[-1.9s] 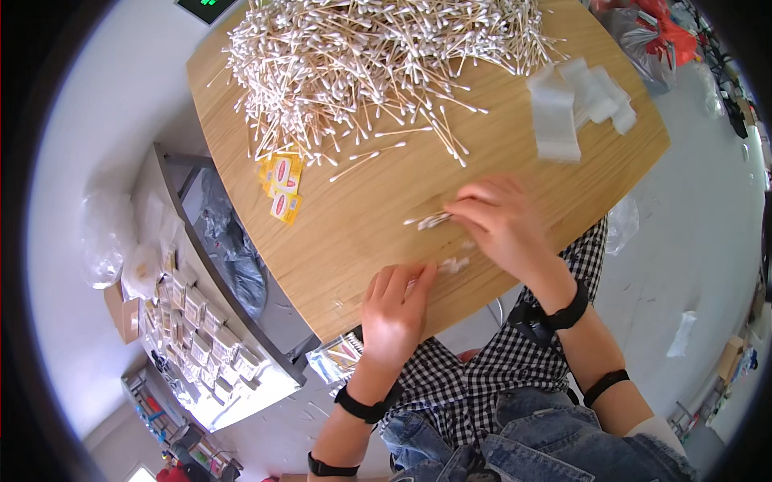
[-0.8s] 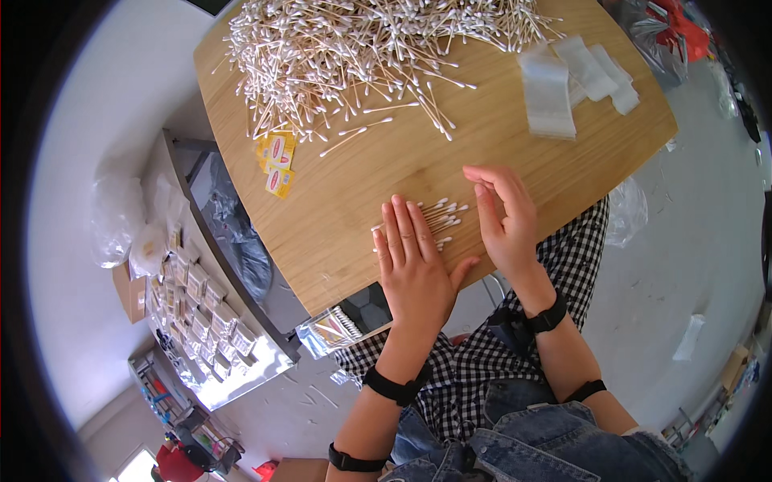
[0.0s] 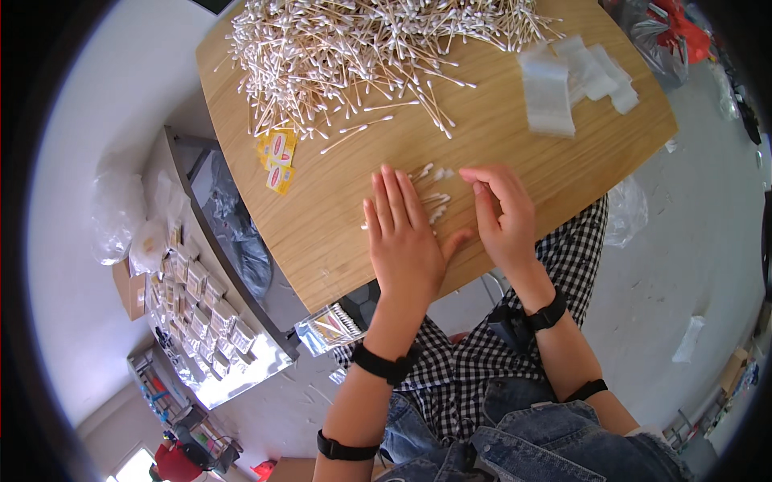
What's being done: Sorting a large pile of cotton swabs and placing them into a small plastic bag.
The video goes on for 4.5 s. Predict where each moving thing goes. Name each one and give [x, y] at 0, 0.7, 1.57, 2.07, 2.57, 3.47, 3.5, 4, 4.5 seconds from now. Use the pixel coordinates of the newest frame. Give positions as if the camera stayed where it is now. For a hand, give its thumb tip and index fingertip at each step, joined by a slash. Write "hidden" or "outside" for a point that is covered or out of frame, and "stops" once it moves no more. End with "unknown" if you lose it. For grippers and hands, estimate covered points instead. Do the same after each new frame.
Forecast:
right hand: [481, 183]/[469, 174] [451, 208]/[440, 185] [466, 238]/[454, 217] unknown

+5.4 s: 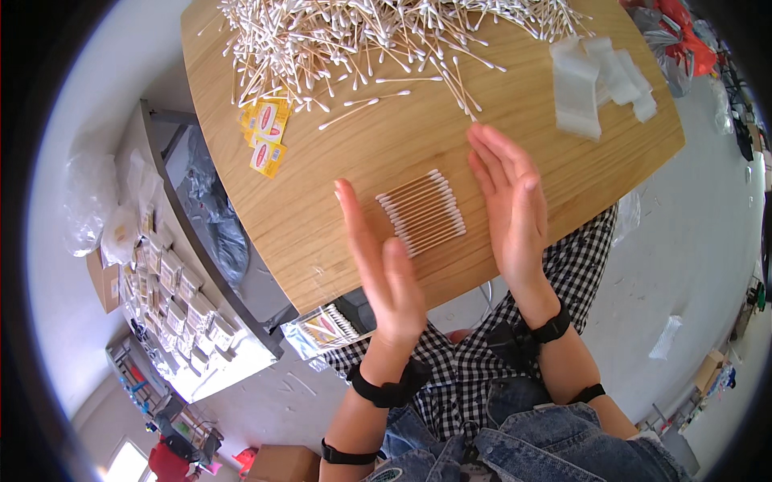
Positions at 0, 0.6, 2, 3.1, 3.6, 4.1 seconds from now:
bunch of cotton swabs: [421, 213] [415, 217] [430, 210] [413, 227] [422, 226] hidden
left hand: [402, 237]/[340, 189] [344, 224]/[339, 164] [486, 308]/[440, 248] [469, 275]/[401, 202] [481, 275]/[411, 199] unknown
right hand: [536, 176]/[489, 131] [482, 177]/[441, 135] [527, 222]/[519, 212] [566, 214]/[559, 196] [485, 225]/[474, 239] [488, 220]/[476, 232]

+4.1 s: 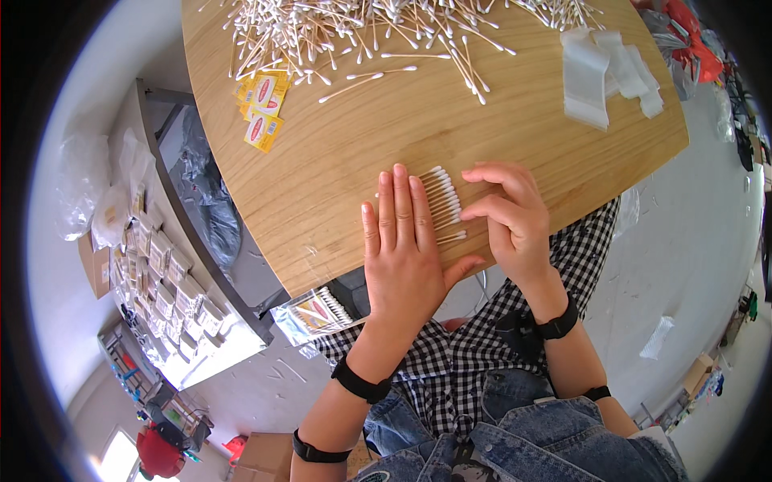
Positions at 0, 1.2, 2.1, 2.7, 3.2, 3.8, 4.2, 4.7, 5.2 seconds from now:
bunch of cotton swabs: hidden hidden [422, 209] [424, 221] [424, 224] [423, 241] [425, 239] [437, 234] [402, 253]
small plastic bag with yellow label: [305, 316] [305, 316] [305, 316] [305, 316] [305, 316] [305, 316] [305, 316] [305, 316] [327, 297]
pair of cotton swabs: hidden hidden hidden [420, 177] [460, 146] stops
right hand: [489, 205]/[476, 217] [492, 198]/[467, 196] [476, 190]/[460, 182] [455, 181]/[449, 176] [502, 153]/[500, 127] [481, 214]/[449, 175] [408, 199]/[402, 149] [415, 195]/[391, 152] [382, 218]/[348, 177]

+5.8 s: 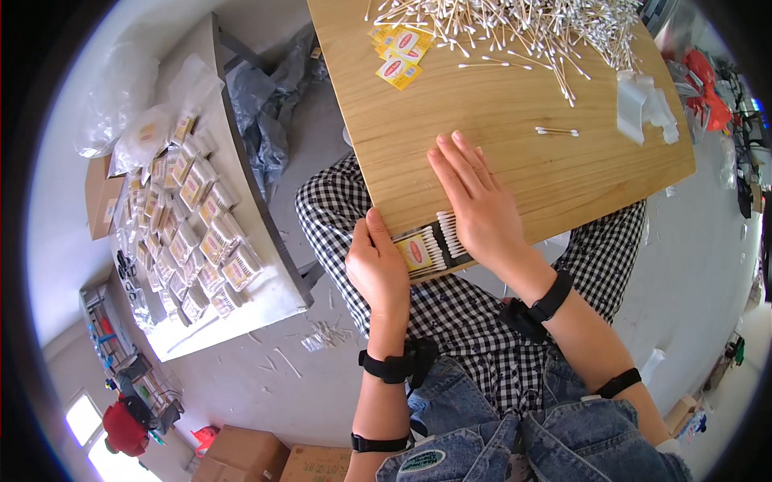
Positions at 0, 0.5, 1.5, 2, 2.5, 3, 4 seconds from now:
bunch of cotton swabs: [473, 228] [457, 235] [419, 252] stops
left hand: [371, 211]/[385, 231] [372, 213]/[389, 226] [381, 242]/[380, 239] [364, 264]/[371, 256] [391, 268]/[371, 271] [393, 269]/[380, 267] [383, 270]/[377, 267]

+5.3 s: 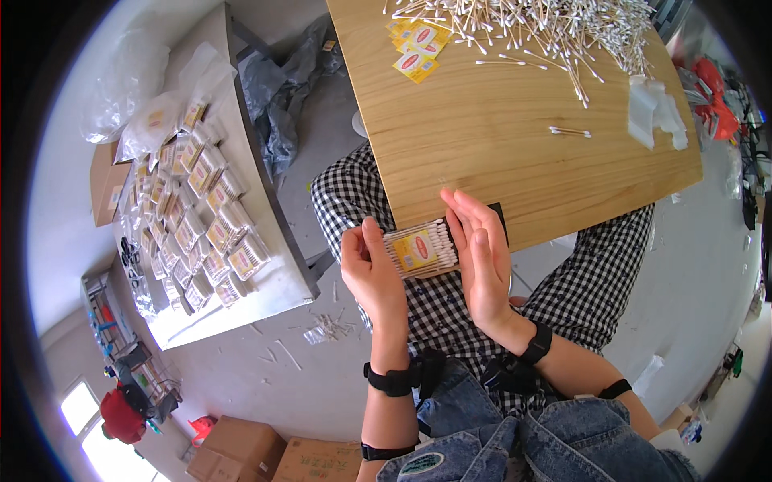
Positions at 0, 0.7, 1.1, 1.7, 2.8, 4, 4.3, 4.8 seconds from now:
small plastic bag with yellow label: [413, 251] [416, 250] [428, 241] stops
bunch of cotton swabs: hidden hidden hidden [562, 78] [521, 142] [530, 149] [511, 163] [526, 160]
left hand: [369, 221]/[377, 234] [377, 215]/[387, 245] [308, 238]/[313, 237] [523, 81]/[536, 57] [431, 243]/[431, 211] [506, 71]/[499, 67] [498, 135]/[500, 126] [519, 178]/[523, 145]
right hand: [481, 228]/[458, 192] [476, 232]/[452, 193] [555, 163]/[568, 124] [558, 94]/[575, 60] [537, 162]/[536, 132] [531, 156]/[531, 139] [532, 176]/[529, 159] [552, 145]/[542, 122]

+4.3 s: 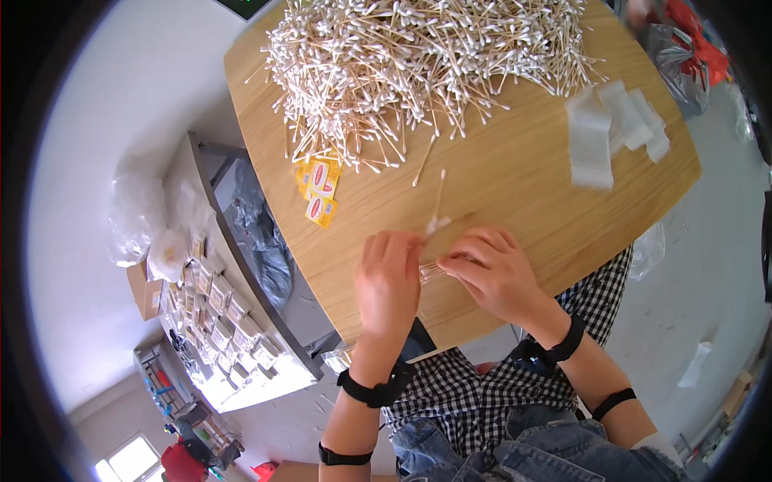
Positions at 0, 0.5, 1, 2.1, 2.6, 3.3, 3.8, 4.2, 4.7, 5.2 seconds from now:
bunch of cotton swabs: [432, 268] [448, 259] [440, 261] [447, 268] [439, 255] [446, 276] [444, 274] [442, 275] [447, 279] [454, 276]
left hand: [414, 245]/[412, 237] [443, 279]/[437, 251] [439, 279]/[431, 249] [504, 292]/[440, 243] [502, 281]/[435, 229] [423, 308]/[362, 269] [392, 304]/[366, 259] [387, 295]/[365, 248] [405, 297]/[385, 240] [473, 299]/[415, 247]
right hand: [457, 273]/[447, 261] [473, 236]/[451, 221] [462, 218]/[454, 218] [521, 232]/[514, 221] [517, 245]/[511, 234] [471, 297]/[486, 244] [481, 285]/[486, 221] [495, 255]/[480, 200] [512, 267]/[476, 211] [501, 248]/[503, 213]

